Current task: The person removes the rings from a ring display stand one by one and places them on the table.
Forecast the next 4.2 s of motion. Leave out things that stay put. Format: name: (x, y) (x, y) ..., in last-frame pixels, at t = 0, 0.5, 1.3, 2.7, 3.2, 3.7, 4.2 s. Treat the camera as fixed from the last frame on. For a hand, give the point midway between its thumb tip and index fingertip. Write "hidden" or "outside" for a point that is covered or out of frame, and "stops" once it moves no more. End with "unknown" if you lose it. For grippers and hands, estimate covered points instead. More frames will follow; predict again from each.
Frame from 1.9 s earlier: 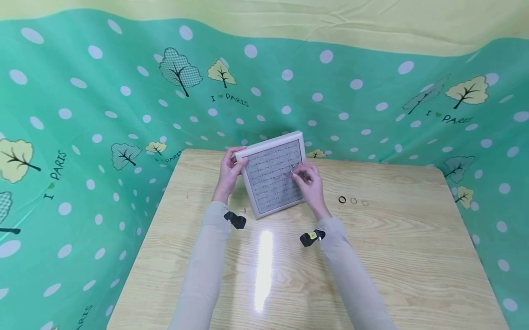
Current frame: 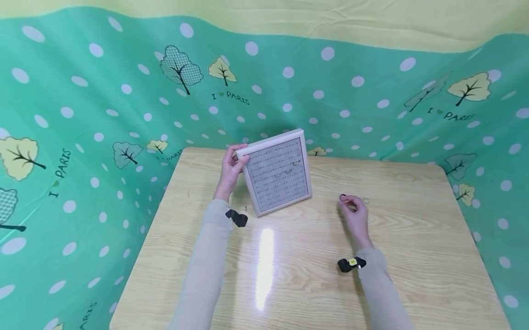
thin silver ring: (341, 199) (360, 207) (376, 203) stops
right hand: (340, 201) (361, 210) (375, 205) (383, 206) (373, 201) (340, 196) (323, 193)

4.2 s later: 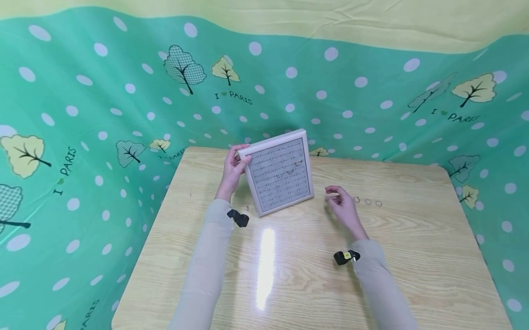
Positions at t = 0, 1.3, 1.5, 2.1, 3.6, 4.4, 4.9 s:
thin rose-gold ring: (298, 163) (298, 163) (297, 164) (297, 165) (315, 188) (337, 204) (344, 207)
right hand: (325, 193) (299, 165) (297, 164) (295, 165) (314, 189) (337, 206) (344, 209)

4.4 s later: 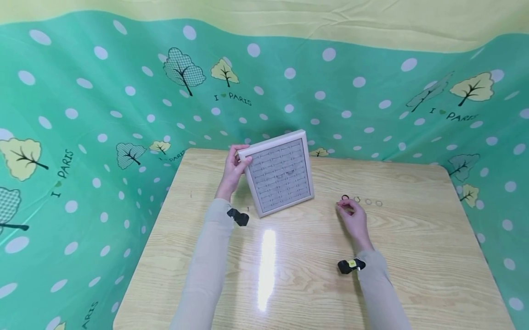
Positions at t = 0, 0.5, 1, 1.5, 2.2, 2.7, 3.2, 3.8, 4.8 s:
right hand: (337, 206) (343, 209) (344, 210) (344, 211) (345, 212) (332, 206) (312, 187) (290, 176) (289, 177)

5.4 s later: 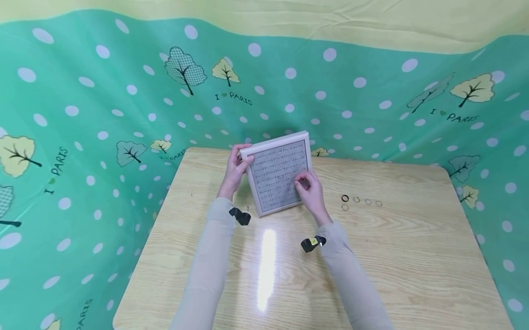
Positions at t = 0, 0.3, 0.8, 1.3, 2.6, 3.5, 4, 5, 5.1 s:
thin decorated metal ring: (296, 181) (300, 186) (308, 191) (317, 197) (355, 209) stops
right hand: (294, 181) (298, 186) (306, 192) (316, 199) (355, 211) (356, 213) (355, 213) (325, 204) (321, 202)

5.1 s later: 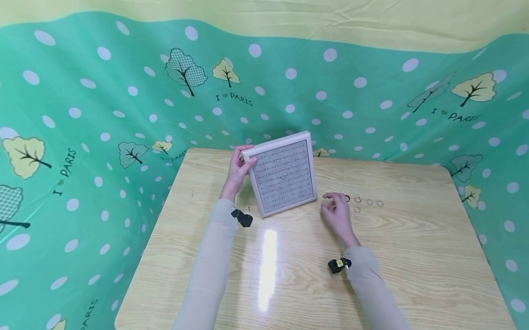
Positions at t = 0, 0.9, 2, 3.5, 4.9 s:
small silver ring: (282, 178) (282, 178) (282, 179) (302, 193) (341, 199)
right hand: (322, 202) (292, 185) (280, 179) (301, 195) (341, 202)

